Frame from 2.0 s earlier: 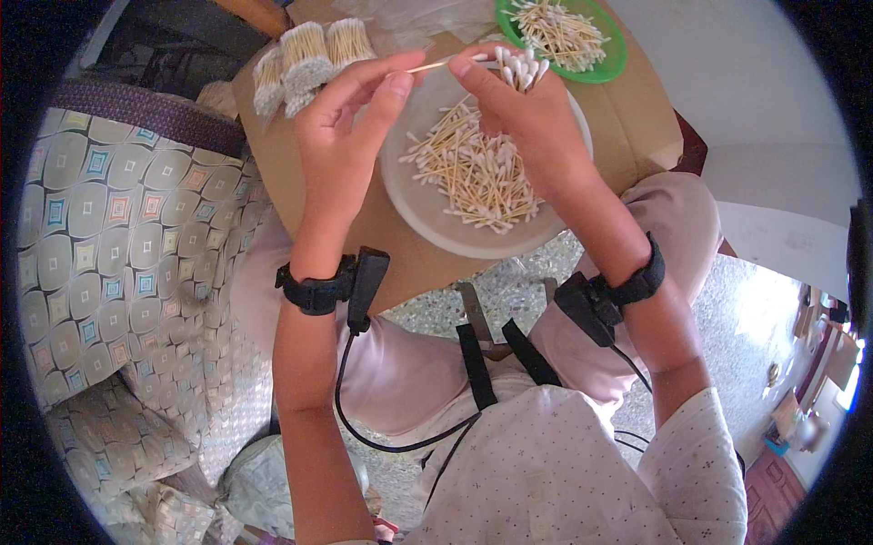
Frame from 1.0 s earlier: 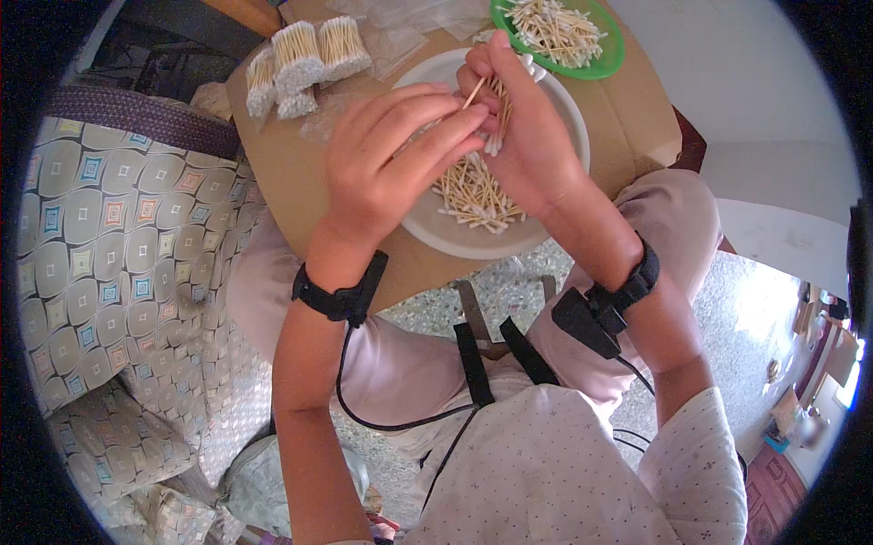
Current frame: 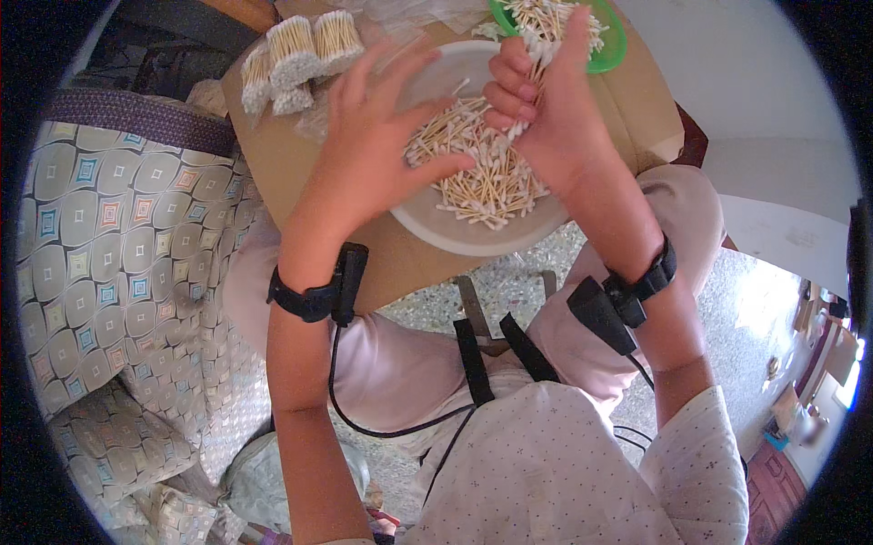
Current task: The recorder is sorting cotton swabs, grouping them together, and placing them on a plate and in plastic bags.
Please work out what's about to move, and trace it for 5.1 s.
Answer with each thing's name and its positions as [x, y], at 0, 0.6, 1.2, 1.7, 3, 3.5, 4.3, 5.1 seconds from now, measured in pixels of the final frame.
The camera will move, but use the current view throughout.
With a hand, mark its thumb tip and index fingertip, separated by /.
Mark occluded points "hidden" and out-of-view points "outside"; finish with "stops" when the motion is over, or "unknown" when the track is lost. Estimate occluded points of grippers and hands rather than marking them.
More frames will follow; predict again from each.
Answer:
bunch of cotton swabs: [533, 84] [525, 94] [533, 65] [516, 70] [532, 61] [506, 98] [544, 83] [502, 76]
wooden cotton swab: hidden hidden [442, 80] [422, 79] [416, 59] [471, 96] hidden hidden
left hand: [454, 162]/[455, 88] [450, 155]/[448, 129] [439, 100]/[434, 84] [421, 92]/[409, 81] [386, 75]/[384, 58] [446, 139]/[465, 122] [451, 139]/[448, 116] [438, 93]/[422, 82]
right hand: [541, 17]/[523, 74] [517, 26]/[526, 65] [485, 36]/[496, 79] [460, 72]/[463, 64] [452, 81]/[447, 56] [536, 26]/[486, 82] [567, 27]/[533, 32] [432, 89]/[438, 78]

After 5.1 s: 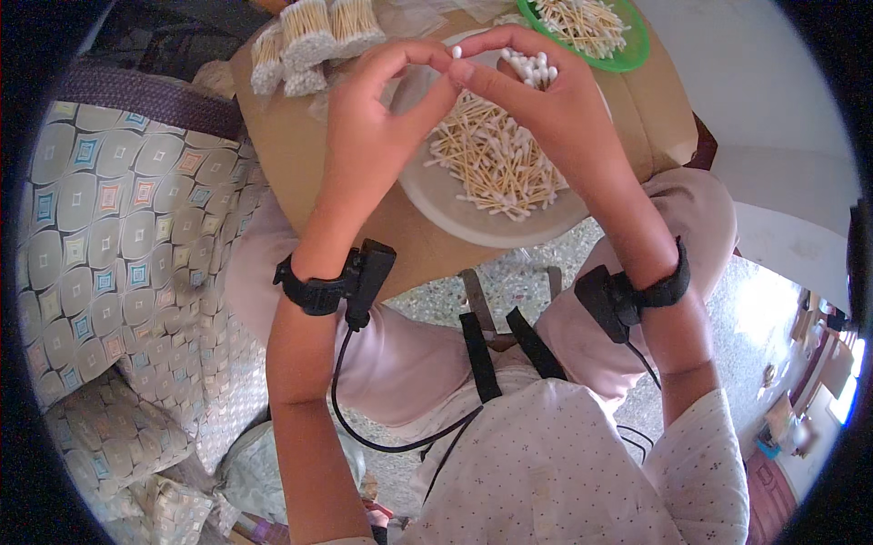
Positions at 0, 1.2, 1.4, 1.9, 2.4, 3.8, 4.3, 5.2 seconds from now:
bunch of cotton swabs: [531, 69] [529, 63] [547, 58] [545, 54] [505, 106] [544, 97] [539, 97] [569, 47]
wooden cotton swab: [456, 60] [423, 44] [428, 41] [422, 40] [497, 96] hidden hidden hidden
left hand: [464, 82]/[447, 70] [402, 51]/[410, 38] [405, 54]/[412, 39] [375, 46]/[391, 45] [456, 107]/[473, 97] [461, 94]/[474, 80] [442, 97]/[452, 80] [455, 90]/[455, 78]
right hand: [459, 77]/[464, 66] [467, 51]/[470, 68] [478, 43]/[476, 55] [474, 47]/[478, 46] [520, 27]/[471, 67] [564, 20]/[537, 50] [544, 21]/[527, 53] [507, 16]/[504, 35]

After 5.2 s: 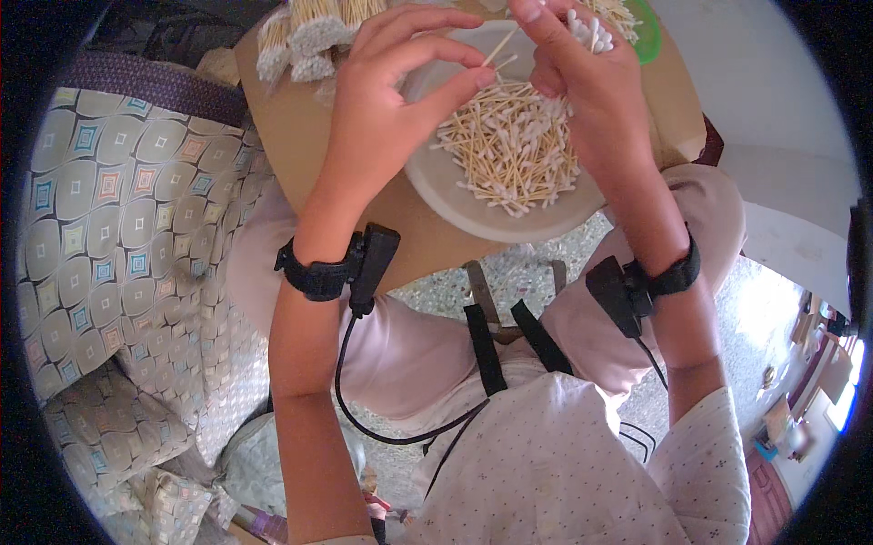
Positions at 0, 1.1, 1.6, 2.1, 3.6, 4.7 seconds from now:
bunch of cotton swabs: [587, 38] [560, 50] [535, 95] [546, 88] [547, 83] [525, 68]
wooden cotton swab: [495, 52] [460, 30] [523, 86] hidden hidden hidden
left hand: [470, 77]/[469, 64] [421, 33]/[426, 24] [491, 100]/[495, 90] [516, 154]/[535, 135] [454, 107]/[448, 92] [407, 43]/[410, 30]
right hand: [525, 4]/[521, 23] [471, 59]/[479, 60] [569, 6]/[516, 42] [568, 26]/[531, 55] [559, 3]/[526, 38] [460, 73]/[466, 73]

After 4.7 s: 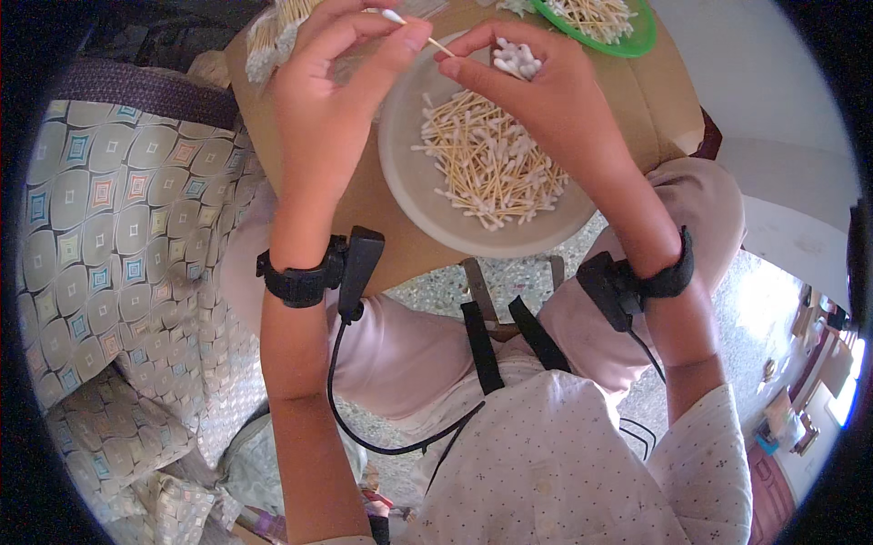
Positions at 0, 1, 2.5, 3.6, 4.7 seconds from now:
bunch of cotton swabs: [516, 61] [530, 93] [516, 105] [497, 109] [502, 114]
wooden cotton swab: [428, 40] [465, 41] hidden hidden hidden
left hand: [394, 39]/[397, 26] [416, 47]/[423, 26] [503, 159]/[534, 59] [508, 162]/[522, 66] [503, 154]/[514, 65]
right hand: [449, 68]/[456, 68] [518, 11]/[488, 28] [510, 32]/[524, 74] [561, 27]/[443, 57] [520, 24]/[453, 79]

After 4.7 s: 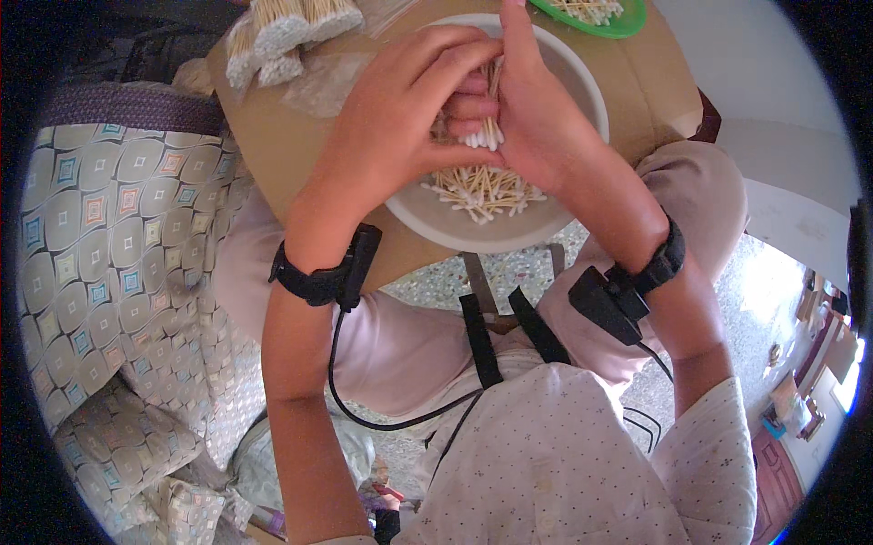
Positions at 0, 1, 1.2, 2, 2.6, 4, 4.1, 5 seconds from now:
bunch of cotton swabs: [486, 104] [512, 63] [498, 47] [488, 73] [531, 60] [532, 97] [528, 99] [516, 96]
wooden cotton swab: hidden hidden [389, 41] [402, 65] [433, 49] hidden hidden hidden
left hand: [489, 144]/[494, 52] [410, 101]/[401, 80] [358, 53]/[344, 42] [386, 62]/[371, 58] [412, 65]/[401, 51] [524, 152]/[512, 118] [522, 162]/[512, 119] [510, 143]/[508, 123]
right hand: [500, 10]/[433, 71] outside/[458, 34] [425, 51]/[429, 59] [438, 69]/[441, 62] [456, 63]/[463, 59] [505, 19]/[484, 58] [505, 15]/[490, 58] [501, 36]/[458, 30]

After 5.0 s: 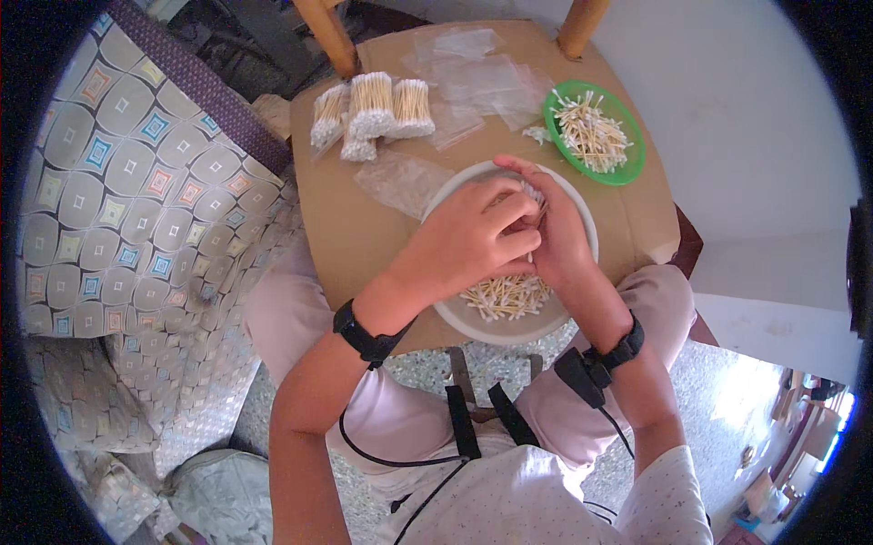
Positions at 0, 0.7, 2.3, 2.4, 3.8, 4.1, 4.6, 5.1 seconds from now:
bunch of cotton swabs: [532, 225] [528, 226] [538, 199] [538, 200] [556, 192] [570, 184] [554, 196] [580, 182]
wooden cotton swab: hidden hidden hidden hidden [512, 186] [515, 180] [478, 167] [471, 144]
left hand: [521, 261]/[523, 245] [528, 266]/[541, 224] [512, 235]/[541, 175] [506, 236]/[535, 178] [496, 192]/[492, 181] [508, 195]/[500, 180] [466, 164]/[460, 154] [455, 148]/[456, 141]
right hand: [531, 174]/[500, 161] [552, 155]/[496, 162] [504, 193]/[498, 165] [500, 199]/[500, 162] [513, 194]/[521, 187] [521, 177]/[525, 175] [508, 191]/[510, 183] [526, 168]/[530, 161]

